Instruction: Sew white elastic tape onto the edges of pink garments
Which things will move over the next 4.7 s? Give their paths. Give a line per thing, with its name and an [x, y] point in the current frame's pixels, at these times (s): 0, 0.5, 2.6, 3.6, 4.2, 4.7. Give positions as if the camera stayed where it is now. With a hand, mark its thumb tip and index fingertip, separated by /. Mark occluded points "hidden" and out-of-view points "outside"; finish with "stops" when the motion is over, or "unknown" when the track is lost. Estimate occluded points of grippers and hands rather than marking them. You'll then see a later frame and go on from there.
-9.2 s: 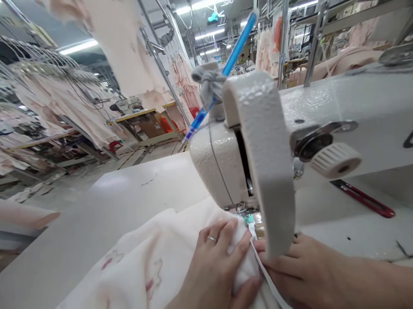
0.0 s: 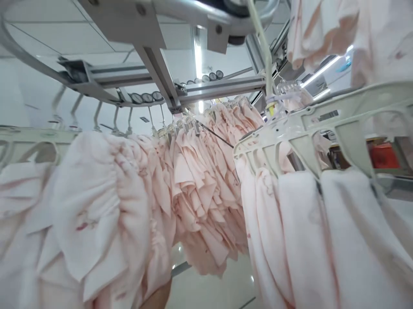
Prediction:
pink printed garment: [310, 240] [318, 263] [360, 289] outside outside outside

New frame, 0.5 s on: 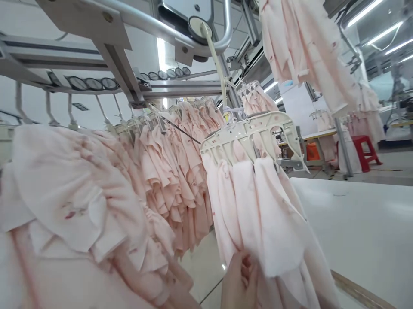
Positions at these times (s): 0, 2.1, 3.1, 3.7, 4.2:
pink printed garment: [265, 227] [285, 236] [338, 259] [338, 258] [351, 263]
left hand: [253, 268]/[251, 258] outside outside outside outside

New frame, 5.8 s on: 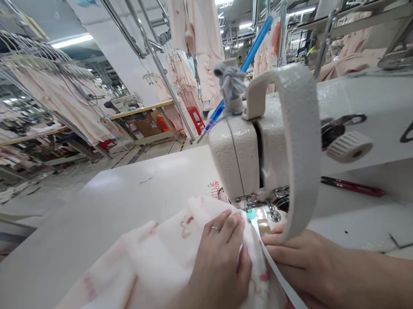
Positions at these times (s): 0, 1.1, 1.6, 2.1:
pink printed garment: [165, 253] [185, 242] [189, 258] [174, 249]
left hand: [241, 246]/[247, 222] [199, 282]/[203, 240] [208, 203]/[211, 194] unknown

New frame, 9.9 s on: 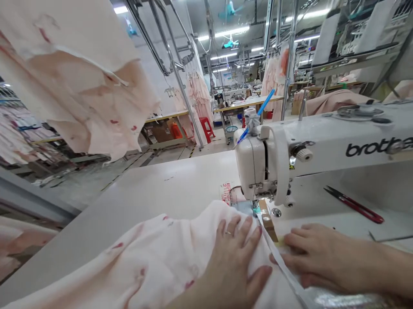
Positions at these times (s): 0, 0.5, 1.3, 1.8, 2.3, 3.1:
pink printed garment: [168, 257] [185, 235] [191, 224] [191, 220] [190, 228] [199, 225]
white elastic tape: [281, 260] [270, 255] [268, 249] [273, 253] [276, 256] [275, 258]
left hand: [268, 272]/[262, 230] [262, 253]/[260, 221] [246, 229]/[250, 211] [236, 210]/[239, 202] [223, 266]/[223, 225] [254, 267]/[264, 248]
right hand: [300, 277]/[287, 265] [288, 257]/[272, 254] [281, 250]/[270, 249] [279, 255]/[272, 253] [279, 259]/[269, 255] [279, 263]/[267, 254]

